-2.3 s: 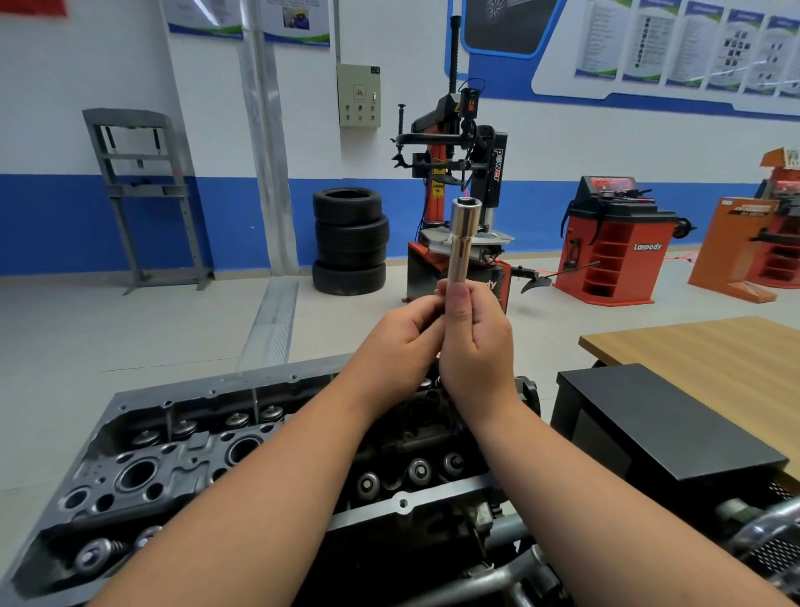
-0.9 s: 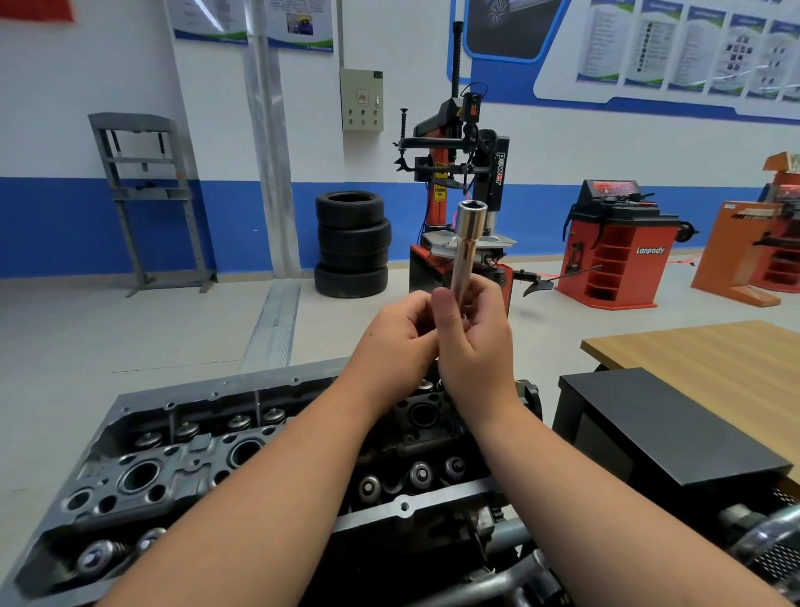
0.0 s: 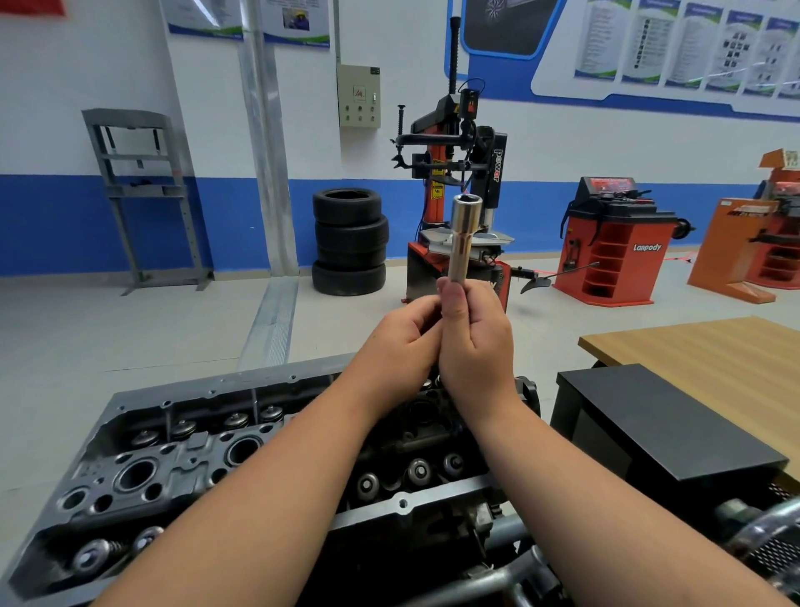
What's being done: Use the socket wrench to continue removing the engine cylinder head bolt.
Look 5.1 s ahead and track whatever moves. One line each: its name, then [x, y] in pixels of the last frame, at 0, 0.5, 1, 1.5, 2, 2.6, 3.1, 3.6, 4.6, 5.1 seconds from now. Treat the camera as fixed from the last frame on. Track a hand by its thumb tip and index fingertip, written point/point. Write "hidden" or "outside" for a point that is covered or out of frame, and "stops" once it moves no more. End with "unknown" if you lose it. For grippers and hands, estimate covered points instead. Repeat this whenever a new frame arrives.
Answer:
chrome socket wrench extension with black bit: [459, 264] [454, 264] [459, 264] [459, 264] [462, 263] [462, 263] [461, 263] [464, 263] [447, 285] [454, 288]
right hand: [450, 282]/[434, 292] [456, 282]/[433, 299] [450, 282]/[436, 296] [460, 282]/[437, 293] [456, 279]/[436, 300] [457, 279]/[438, 292] [460, 279]/[439, 296] [462, 277]/[439, 293] [430, 192]/[435, 218] [450, 190]/[450, 225]

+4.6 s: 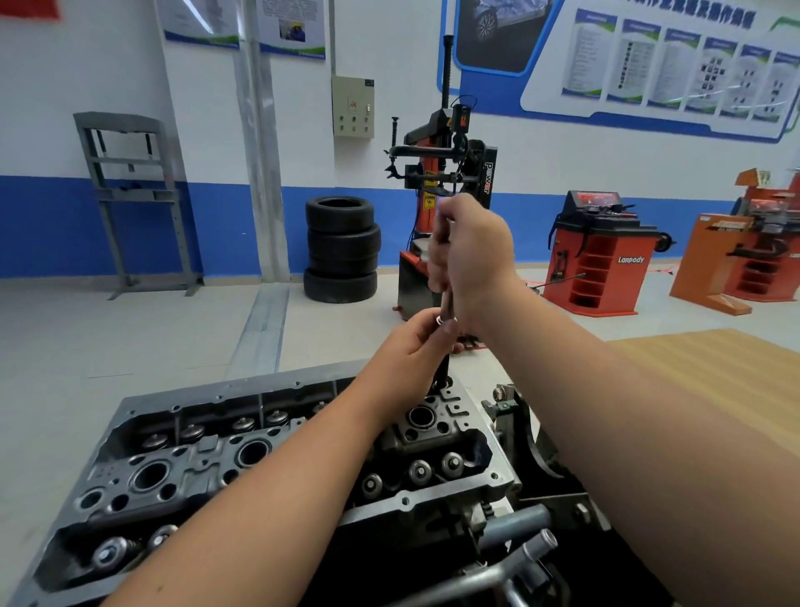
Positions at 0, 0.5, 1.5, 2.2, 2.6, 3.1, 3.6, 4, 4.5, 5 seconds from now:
left hand: [456, 318]/[465, 321] [460, 319]/[465, 321] [455, 322]/[473, 317] [453, 322]/[468, 310] [457, 319]/[458, 314] [467, 328]/[451, 330] [456, 318]/[459, 317] [459, 320]/[467, 317] [463, 322]/[466, 321] [465, 328]/[448, 330]
right hand: [433, 213]/[437, 238] [451, 212]/[451, 244] [439, 216]/[452, 253] [434, 212]/[444, 245] [454, 208]/[462, 244] [460, 217]/[440, 232] [456, 208]/[440, 242] [446, 204]/[464, 247] [441, 202]/[460, 245] [444, 213]/[457, 245]

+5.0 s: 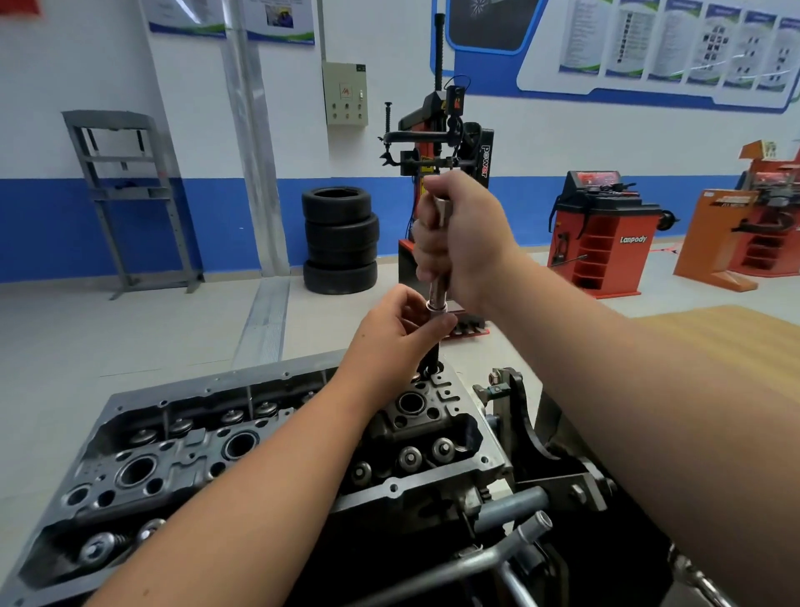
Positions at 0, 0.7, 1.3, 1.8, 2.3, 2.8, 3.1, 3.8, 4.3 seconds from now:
left hand: [453, 311]/[435, 314] [438, 304]/[446, 301] [436, 299]/[447, 296] [444, 303]/[447, 297] [443, 305]/[457, 298] [456, 314]/[451, 300] [446, 305]/[463, 291] [438, 304]/[449, 316] [447, 305]/[452, 304]
right hand: [425, 192]/[438, 224] [409, 189]/[435, 228] [405, 179]/[429, 227] [412, 177]/[418, 225] [421, 190]/[436, 227] [436, 188]/[443, 225] [435, 193]/[445, 229] [415, 191]/[434, 234] [421, 186]/[441, 226]

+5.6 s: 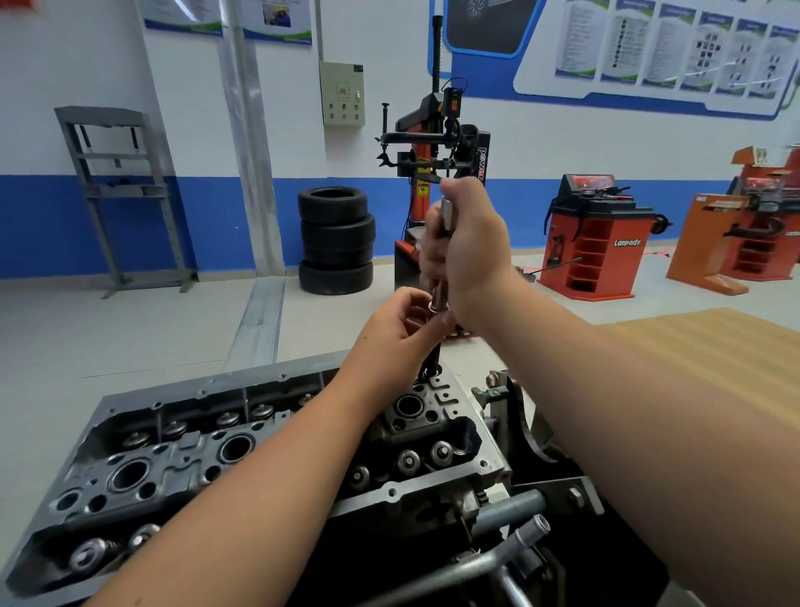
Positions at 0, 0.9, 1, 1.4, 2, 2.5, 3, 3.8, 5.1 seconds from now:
chrome socket wrench extension with black bit: [440, 290] [440, 289] [440, 286] [435, 288] [431, 286] [427, 291] [424, 300] [432, 286] [432, 284]
left hand: [454, 311]/[448, 308] [438, 304]/[454, 308] [441, 303]/[447, 312] [438, 304]/[451, 303] [441, 304]/[450, 303] [448, 313]/[438, 306] [445, 311]/[433, 306] [436, 303]/[449, 296] [443, 307]/[439, 309]
right hand: [432, 190]/[432, 233] [426, 195]/[446, 227] [427, 190]/[434, 224] [404, 186]/[433, 221] [408, 182]/[422, 226] [423, 194]/[412, 224] [413, 195]/[404, 210] [405, 185]/[421, 226] [421, 166]/[417, 205]

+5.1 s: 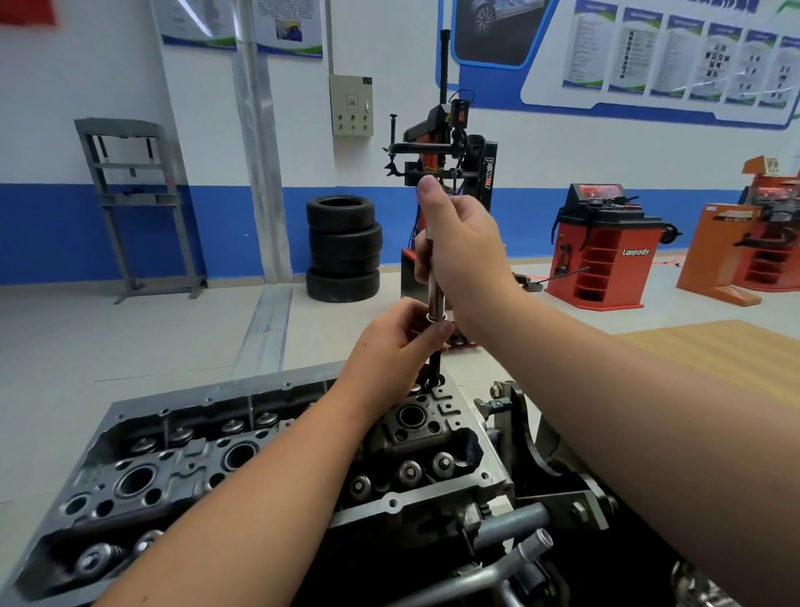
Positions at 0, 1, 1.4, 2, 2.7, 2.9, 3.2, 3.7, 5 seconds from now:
left hand: [446, 318]/[443, 321] [441, 316]/[452, 320] [441, 317]/[457, 319] [437, 312]/[459, 319] [454, 312]/[443, 317] [459, 320]/[452, 317] stops
right hand: [425, 181]/[420, 218] [411, 202]/[417, 240] [426, 190]/[429, 235] [422, 188]/[427, 223] [444, 180]/[429, 228] [449, 184]/[418, 229] [444, 177]/[433, 219] [408, 204]/[427, 240] [426, 204]/[438, 237]

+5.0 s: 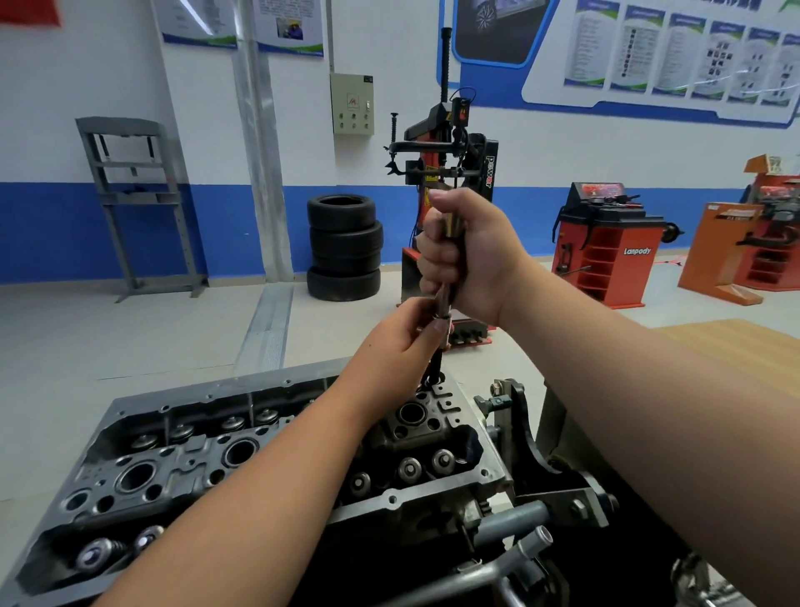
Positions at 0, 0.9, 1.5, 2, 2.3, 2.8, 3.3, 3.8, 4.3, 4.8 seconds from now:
chrome socket wrench extension with black bit: [444, 297] [457, 231] [456, 260] [443, 264] [452, 268] [449, 268] [444, 270] stops
right hand: [427, 201]/[438, 233] [444, 239]/[430, 258] [443, 275]/[433, 270] [434, 282]/[424, 284] [432, 281]/[447, 279] [448, 281]/[429, 296] [431, 284]/[429, 301] [429, 284]/[431, 291] stops

